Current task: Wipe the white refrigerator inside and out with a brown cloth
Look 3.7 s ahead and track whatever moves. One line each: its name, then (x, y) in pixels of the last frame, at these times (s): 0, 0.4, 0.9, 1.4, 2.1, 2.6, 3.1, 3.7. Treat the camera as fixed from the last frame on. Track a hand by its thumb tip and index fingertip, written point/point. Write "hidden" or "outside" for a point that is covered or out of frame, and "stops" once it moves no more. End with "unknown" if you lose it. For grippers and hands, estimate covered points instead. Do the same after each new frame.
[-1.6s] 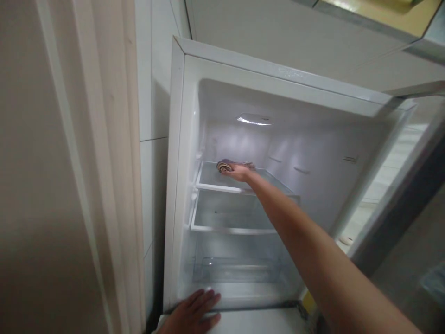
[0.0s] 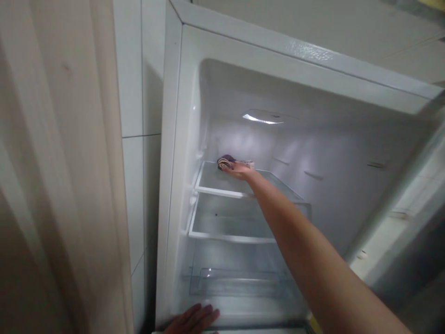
brown patterned cloth: (229, 163) (225, 165) (208, 147) (208, 149) (266, 185) (284, 196) (268, 225) (255, 203)
right hand: (220, 168)/(225, 165) (227, 160)/(225, 160) (199, 140)/(204, 140) (205, 142)/(205, 144) (266, 192)/(261, 184) (272, 213)/(267, 197) (254, 229)/(255, 218) (241, 203)/(244, 200)

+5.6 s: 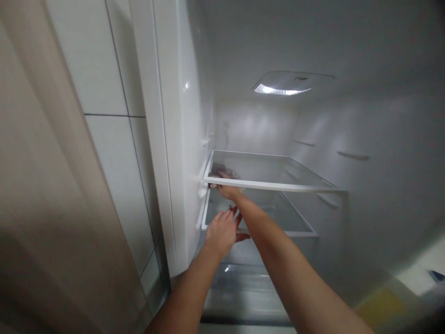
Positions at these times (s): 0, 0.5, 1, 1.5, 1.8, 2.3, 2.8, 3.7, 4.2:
brown patterned cloth: (221, 175) (260, 183) (261, 199) (257, 208) (268, 219) (262, 195) (224, 214) (280, 201) (237, 189)
left hand: (246, 233)/(241, 215) (246, 234)/(241, 214) (242, 231)/(238, 218) (239, 299)/(252, 281) (234, 333)/(252, 314) outside/(244, 331) outside outside/(244, 333) outside/(242, 333)
right hand: (215, 184)/(213, 176) (248, 185)/(251, 184) (252, 206)/(251, 199) (247, 220)/(246, 209) (261, 235)/(259, 220) (249, 199)/(251, 192) (216, 224)/(214, 212) (267, 203)/(268, 196) (227, 190)/(230, 186)

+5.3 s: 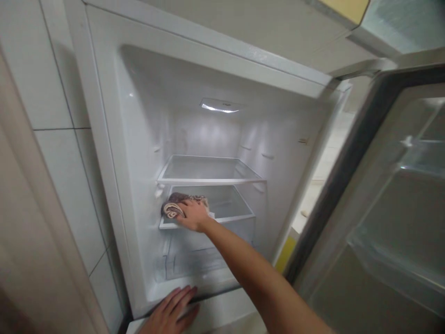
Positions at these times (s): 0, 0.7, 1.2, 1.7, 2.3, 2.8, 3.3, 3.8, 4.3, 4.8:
brown patterned cloth: (182, 204) (269, 216) (241, 229) (150, 168) (104, 123) (135, 274) (164, 303) (234, 293) (166, 318) (233, 292)
left hand: (185, 320)/(201, 307) (196, 299)/(212, 286) (194, 241)/(190, 228) (166, 166)/(141, 162) (128, 178)/(115, 141) (134, 303)/(133, 285) (177, 319)/(176, 312) (252, 310)/(249, 298) (194, 321)/(187, 315) (252, 300)/(246, 292)
right hand: (174, 217)/(177, 209) (272, 241)/(269, 217) (250, 218)/(242, 216) (240, 284)/(233, 272) (231, 330)/(228, 303) (242, 327)/(235, 300) (249, 317)/(249, 313) (257, 316)/(247, 304) (255, 311)/(252, 313) (253, 305)/(252, 307)

